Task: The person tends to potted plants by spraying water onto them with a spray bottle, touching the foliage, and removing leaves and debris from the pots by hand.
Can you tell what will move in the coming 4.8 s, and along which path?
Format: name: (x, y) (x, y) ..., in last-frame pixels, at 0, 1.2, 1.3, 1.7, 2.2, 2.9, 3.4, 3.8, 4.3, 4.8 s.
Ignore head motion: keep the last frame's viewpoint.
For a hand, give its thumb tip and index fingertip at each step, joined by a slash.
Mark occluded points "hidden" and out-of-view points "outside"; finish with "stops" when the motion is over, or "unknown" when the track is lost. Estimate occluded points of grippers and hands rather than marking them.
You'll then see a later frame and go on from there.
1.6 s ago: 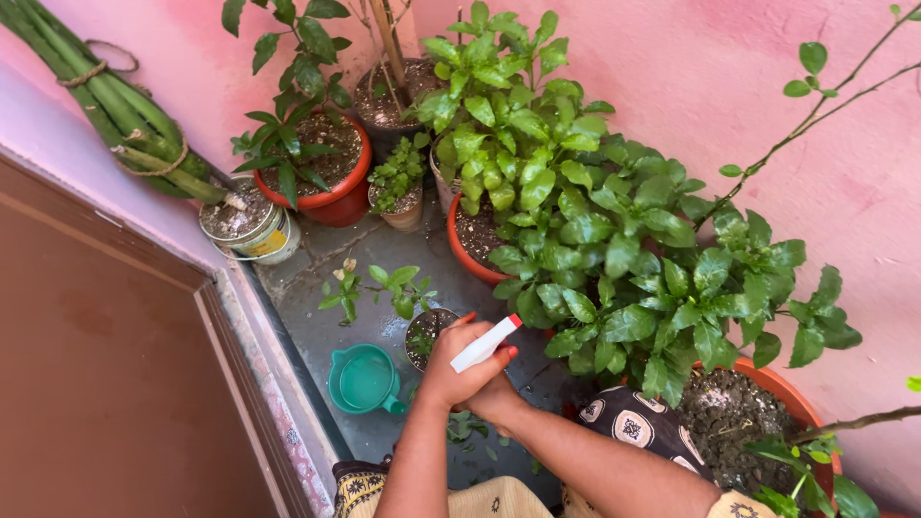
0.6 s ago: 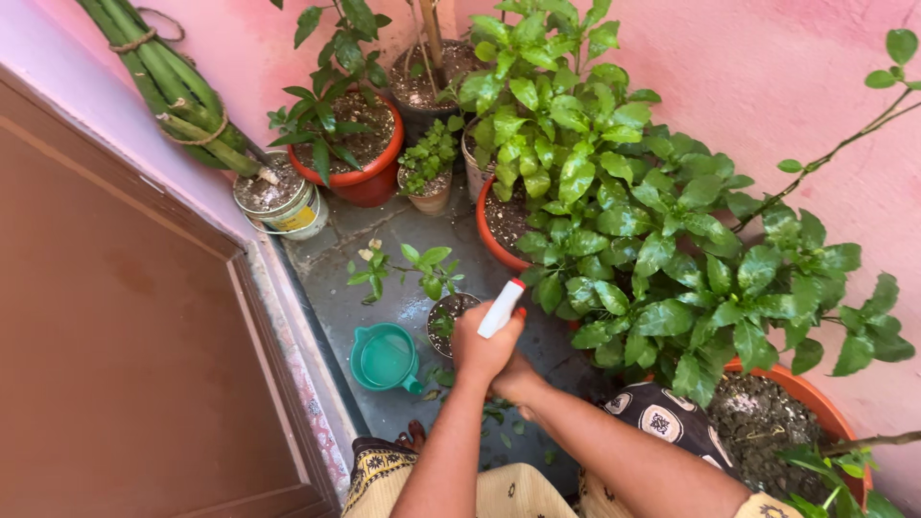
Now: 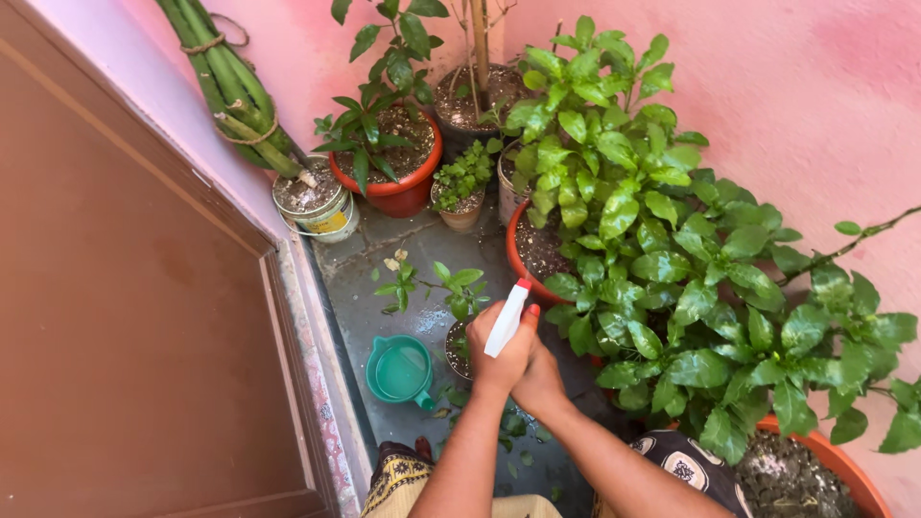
clear spray bottle with white and red sprayer: (505, 325) (506, 316) (500, 314) (492, 313) (488, 313) (484, 314) (483, 315) (492, 317) (498, 315) (503, 315)
left hand: (534, 306)/(521, 312) (531, 302)/(520, 305) (525, 297)/(514, 302) (515, 295)/(504, 292) (508, 297)/(499, 292) (502, 296)/(492, 291) (503, 298)/(494, 294) (514, 301)/(502, 296) (521, 300)/(510, 296) (524, 300)/(512, 294)
right hand: (496, 360)/(506, 329) (504, 387)/(504, 343) (527, 377)/(509, 334) (533, 240)/(545, 208) (561, 216)/(568, 196) (513, 340)/(507, 334) (597, 269)/(599, 225) (631, 264)/(647, 215) (613, 260)/(600, 241) (592, 262)/(606, 264)

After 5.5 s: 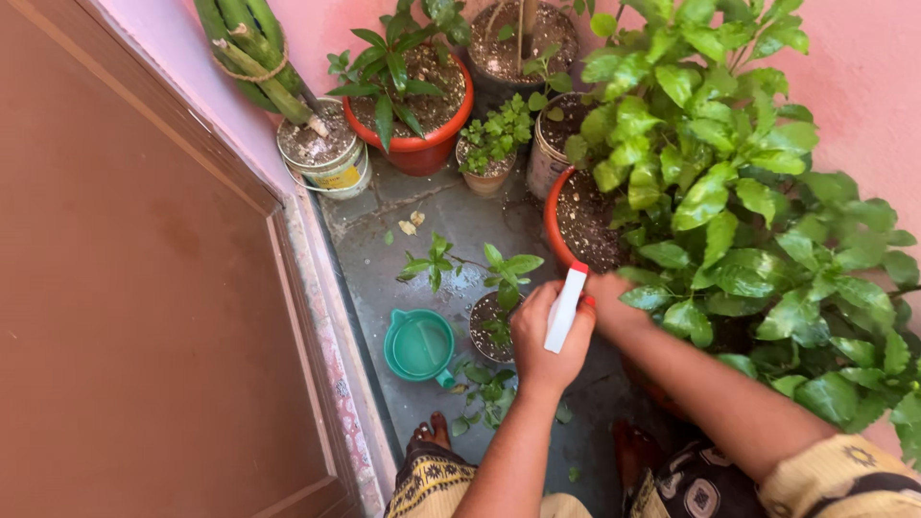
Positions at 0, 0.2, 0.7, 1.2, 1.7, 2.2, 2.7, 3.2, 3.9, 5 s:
clear spray bottle with white and red sprayer: (563, 315) (563, 316) (546, 314) (551, 314) (551, 316) (553, 316) (554, 315) (556, 317) (557, 313) (656, 344)
left hand: (585, 300)/(575, 291) (587, 301)/(575, 293) (568, 299)/(558, 292) (573, 299)/(562, 293) (573, 302)/(562, 295) (573, 301)/(560, 295) (574, 301)/(562, 292) (576, 303)/(563, 297) (576, 300)/(564, 292) (645, 409)/(622, 331)
right hand: (583, 301)/(588, 294) (562, 318)/(564, 310) (600, 255)/(606, 247) (566, 318)/(564, 312) (624, 237)/(629, 210) (603, 236)/(614, 207) (602, 240)/(612, 224) (616, 197)/(635, 180) (611, 214)/(610, 202) (661, 304)/(661, 297)

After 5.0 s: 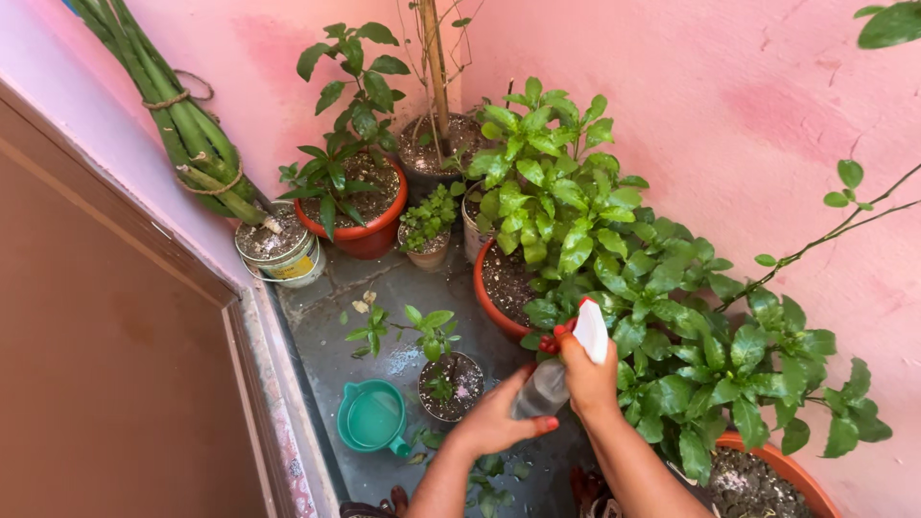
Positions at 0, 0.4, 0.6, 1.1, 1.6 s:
clear spray bottle with white and red sprayer: (563, 368) (594, 364) (618, 355) (634, 363) (596, 361)
left hand: (556, 426)/(538, 362) (563, 404)/(544, 353) (572, 407)/(561, 368) (582, 414)/(574, 379) (567, 410)/(549, 369)
right hand: (563, 334)/(563, 328) (603, 323)/(608, 322) (652, 310)/(644, 300) (674, 295)/(661, 305) (612, 314)/(620, 291)

